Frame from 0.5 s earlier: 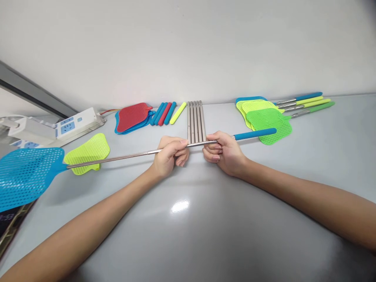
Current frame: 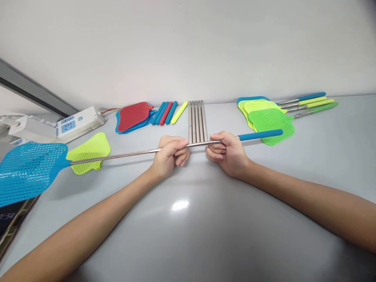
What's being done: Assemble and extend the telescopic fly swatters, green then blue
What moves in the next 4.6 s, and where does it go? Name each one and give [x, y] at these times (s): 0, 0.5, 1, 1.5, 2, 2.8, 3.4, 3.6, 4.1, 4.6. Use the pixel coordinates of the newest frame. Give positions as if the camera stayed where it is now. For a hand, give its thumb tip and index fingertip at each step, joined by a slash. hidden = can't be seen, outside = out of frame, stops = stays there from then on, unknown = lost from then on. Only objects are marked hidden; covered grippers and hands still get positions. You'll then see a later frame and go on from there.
blue telescopic fly swatter: [142, 153] [143, 151] [145, 152] [145, 158] [146, 159] [147, 161] stops
left hand: [187, 143]/[173, 157] [186, 143]/[171, 156] [188, 142]/[180, 161] [193, 145]/[187, 165] [194, 144]/[189, 165] [197, 143]/[191, 165] stops
right hand: [211, 136]/[228, 145] [213, 136]/[230, 145] [207, 132]/[222, 152] [203, 136]/[215, 159] [204, 135]/[214, 157] [205, 134]/[214, 153] stops

